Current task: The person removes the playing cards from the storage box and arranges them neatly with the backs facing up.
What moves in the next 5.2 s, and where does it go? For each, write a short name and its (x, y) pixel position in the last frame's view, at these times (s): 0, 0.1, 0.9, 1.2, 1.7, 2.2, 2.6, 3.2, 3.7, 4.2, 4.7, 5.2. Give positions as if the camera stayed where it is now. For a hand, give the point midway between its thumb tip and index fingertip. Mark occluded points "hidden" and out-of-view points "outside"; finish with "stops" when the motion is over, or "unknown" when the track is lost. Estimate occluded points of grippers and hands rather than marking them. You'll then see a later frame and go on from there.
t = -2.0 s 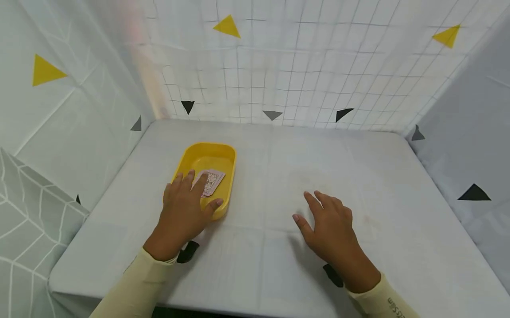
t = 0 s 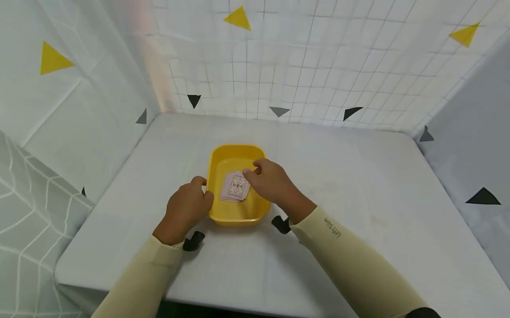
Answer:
red-backed playing card: (237, 185) (237, 185) (235, 185) (237, 187) (240, 193) (244, 193) (243, 189) (269, 168) (286, 184) (285, 187) stops
right hand: (254, 168) (251, 173) (245, 186) (246, 184) (249, 191) (252, 182) (252, 185) (280, 166) (299, 182) (298, 188) (265, 166) (239, 164)

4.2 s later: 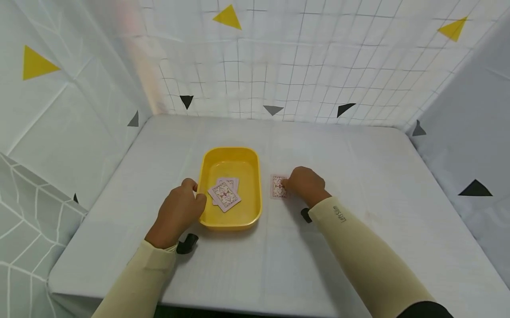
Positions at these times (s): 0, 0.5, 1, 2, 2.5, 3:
right hand: (293, 186) (259, 166) (232, 164) (235, 191) (237, 191) unknown

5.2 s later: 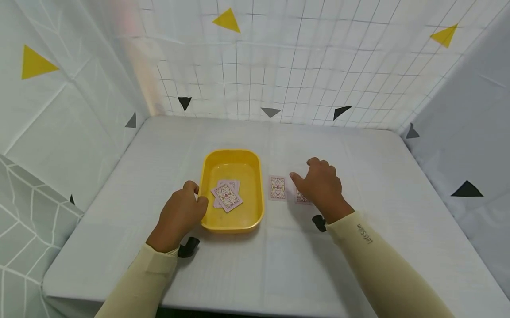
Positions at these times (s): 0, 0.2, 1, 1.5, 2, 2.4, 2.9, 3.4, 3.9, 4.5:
red-backed playing card: (227, 197) (227, 197) (227, 197) (227, 199) (225, 198) (224, 187) (227, 168) (266, 159) (314, 177) (328, 194)
right hand: (306, 170) (292, 166) (232, 182) (232, 195) (234, 193) (232, 191) (232, 173) (274, 165) (323, 183) (338, 198)

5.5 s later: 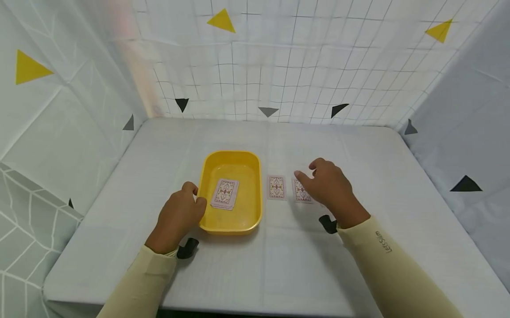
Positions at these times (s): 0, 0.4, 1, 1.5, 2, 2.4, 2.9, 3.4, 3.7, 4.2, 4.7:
red-backed playing card: (226, 193) (226, 193) (226, 193) (222, 200) (221, 196) (224, 196) (226, 189) (242, 170) (273, 166) (325, 170) (357, 191)
right hand: (309, 171) (268, 173) (223, 179) (227, 193) (230, 197) (235, 183) (236, 181) (251, 175) (282, 171) (335, 176) (366, 196)

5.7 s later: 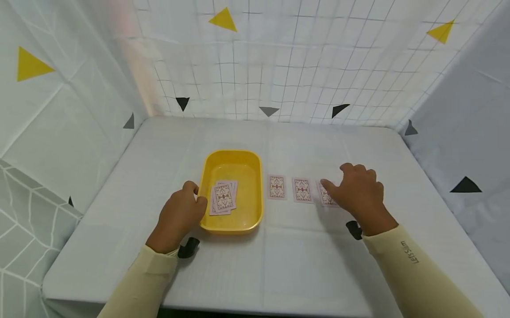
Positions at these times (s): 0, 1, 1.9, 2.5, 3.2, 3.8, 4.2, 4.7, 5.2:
red-backed playing card: (223, 197) (223, 197) (224, 198) (226, 197) (235, 173) (268, 176) (284, 201) (280, 219) (277, 220)
right hand: (338, 176) (237, 169) (234, 200) (237, 198) (244, 180) (277, 185) (295, 209) (292, 228) (290, 230)

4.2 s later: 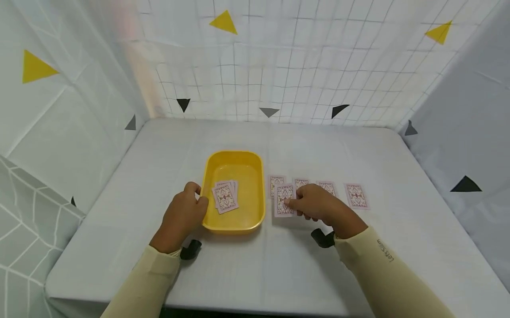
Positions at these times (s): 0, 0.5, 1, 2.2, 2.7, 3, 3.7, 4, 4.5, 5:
red-backed playing card: (284, 201) (280, 219) (277, 220) (275, 225) stops
red-backed playing card: (225, 197) (225, 197) (225, 197) (225, 197) (225, 197) (226, 201) (224, 198) (224, 195) (225, 189) (263, 188)
right hand: (295, 208) (292, 228) (290, 229) (257, 178) (228, 180) (227, 187) (235, 190) (235, 193) (237, 190) (274, 187)

